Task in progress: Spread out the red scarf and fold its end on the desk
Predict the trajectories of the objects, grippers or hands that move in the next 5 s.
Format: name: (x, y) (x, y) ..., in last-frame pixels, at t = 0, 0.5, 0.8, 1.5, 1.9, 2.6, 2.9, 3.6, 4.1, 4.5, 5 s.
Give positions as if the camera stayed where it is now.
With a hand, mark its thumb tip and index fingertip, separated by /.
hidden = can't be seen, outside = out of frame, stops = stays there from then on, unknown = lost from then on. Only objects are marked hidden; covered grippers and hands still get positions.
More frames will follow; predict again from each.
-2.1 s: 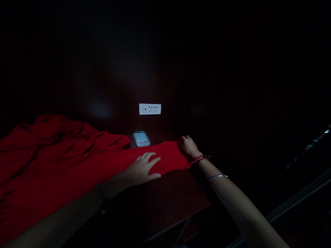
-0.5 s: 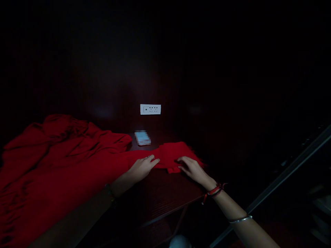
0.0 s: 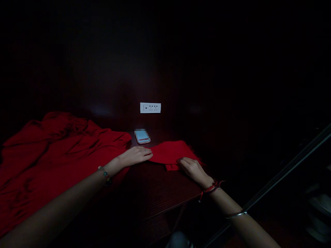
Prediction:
red fringed scarf: (128, 160) (137, 161) (141, 159) (131, 158) (129, 156) (129, 156) stops
left hand: (145, 155)/(153, 157) (157, 145)/(157, 143) (156, 135)/(157, 138) (154, 175)/(157, 162) (130, 170)/(141, 166) (151, 166)/(154, 166) (151, 166)/(153, 166) (151, 166)/(153, 166) (152, 167)/(153, 168) (152, 171)/(152, 168) (151, 169)/(150, 170)
right hand: (181, 164)/(177, 164) (181, 167)/(176, 166) (181, 165)/(176, 165) (181, 163)/(176, 161) (177, 165)/(173, 162) (169, 165)/(167, 162) (171, 164)/(169, 164) (169, 165)/(168, 165) (165, 168)/(164, 164) (167, 167)/(164, 165) (165, 168)/(166, 169)

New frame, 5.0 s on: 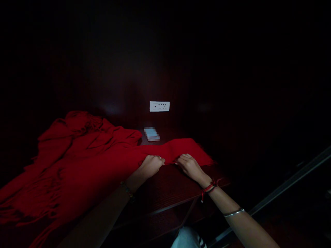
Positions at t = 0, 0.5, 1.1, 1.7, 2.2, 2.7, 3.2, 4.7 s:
left hand: (162, 164)/(161, 165) (162, 164)/(161, 164) (161, 165)/(161, 165) (162, 167)/(163, 168) (145, 163)/(146, 163) (146, 161)/(146, 162) (147, 162)/(147, 161) (143, 169)/(154, 167)
right hand: (176, 163)/(177, 165) (171, 163)/(172, 165) (183, 163)/(182, 164) (176, 168)/(174, 164) (171, 166)/(171, 166) (155, 167)/(155, 162) (159, 163)/(157, 163) (160, 170)/(158, 171)

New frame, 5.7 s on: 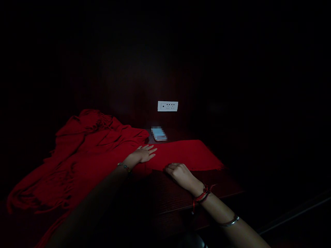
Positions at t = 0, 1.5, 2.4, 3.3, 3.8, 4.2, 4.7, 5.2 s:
red fringed scarf: (151, 161) (152, 160) (152, 162) (145, 154) (147, 153) stops
left hand: (155, 155)/(157, 150) (153, 149)/(157, 149) (164, 155)/(166, 150) (146, 172)/(153, 155) (147, 171)/(155, 163) (148, 170)/(152, 168) (147, 172)/(150, 171) (149, 170)/(149, 170)
right hand: (168, 173)/(167, 173) (171, 173)/(168, 174) (170, 173)/(168, 174) (168, 169)/(167, 169) (168, 169)/(167, 169) (167, 169)/(165, 167) (165, 170)/(166, 170) (162, 173)/(161, 168)

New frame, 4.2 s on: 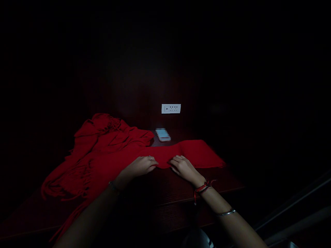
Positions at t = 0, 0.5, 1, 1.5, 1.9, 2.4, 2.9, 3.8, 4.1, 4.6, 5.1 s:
red fringed scarf: (153, 152) (154, 152) (154, 153) (154, 153) (154, 153) (154, 153) (154, 153) (154, 161) (154, 163) (153, 165) (153, 155)
left hand: (154, 166)/(158, 166) (154, 168)/(156, 168) (155, 167)/(155, 167) (154, 164)/(152, 166) (155, 165)/(153, 166) (152, 165)/(153, 165) (153, 166)/(152, 167) (150, 160)/(154, 160) (154, 157)/(158, 156) (156, 162)/(160, 155) (150, 174)/(151, 168)
right hand: (171, 166)/(170, 164) (170, 167)/(171, 167) (167, 169)/(166, 164) (167, 166)/(168, 166) (160, 167)/(161, 168) (160, 167)/(160, 165) (159, 167)/(159, 166) (162, 173)/(161, 174) (162, 173)/(162, 174) (162, 173)/(162, 174) (165, 166)/(163, 165)

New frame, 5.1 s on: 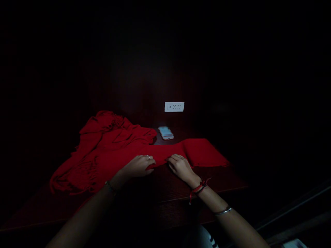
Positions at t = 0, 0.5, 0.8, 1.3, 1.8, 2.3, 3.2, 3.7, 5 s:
red fringed scarf: (156, 153) (156, 154) (156, 153) (157, 158) (156, 158) (153, 158) (149, 159) (148, 158) (153, 152)
left hand: (153, 171)/(155, 166) (149, 163)/(150, 164) (151, 162)/(149, 164) (154, 160)/(155, 158) unknown
right hand: (169, 164)/(166, 163) (171, 165)/(168, 162) (166, 166)/(164, 165) (170, 166)/(168, 156) (162, 158)/(163, 151) (160, 175)/(156, 168) (156, 171)/(155, 171) (155, 172)/(155, 173) (163, 164)/(161, 163)

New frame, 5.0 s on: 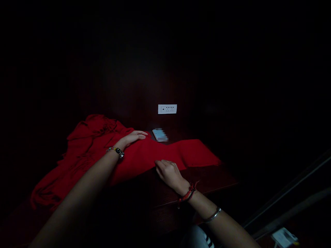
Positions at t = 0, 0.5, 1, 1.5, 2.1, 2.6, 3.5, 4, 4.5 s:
red fringed scarf: (147, 156) (177, 139) (189, 148) (187, 150) (189, 150) (189, 148) (187, 152) stops
left hand: (146, 138)/(148, 135) (175, 116)/(177, 112) (193, 125)/(192, 123) (179, 141)/(174, 138) (170, 160)/(173, 160) (170, 150)/(174, 150) (175, 171)/(178, 161) (181, 162)/(185, 160) (180, 162)/(182, 163)
right hand: (158, 167)/(156, 166) (199, 131)/(193, 128) (216, 148)/(212, 147) (218, 153)/(215, 151) (223, 157)/(219, 157) (209, 155)/(204, 152) (208, 162)/(203, 157) (203, 160)/(199, 159) (203, 161)/(199, 161)

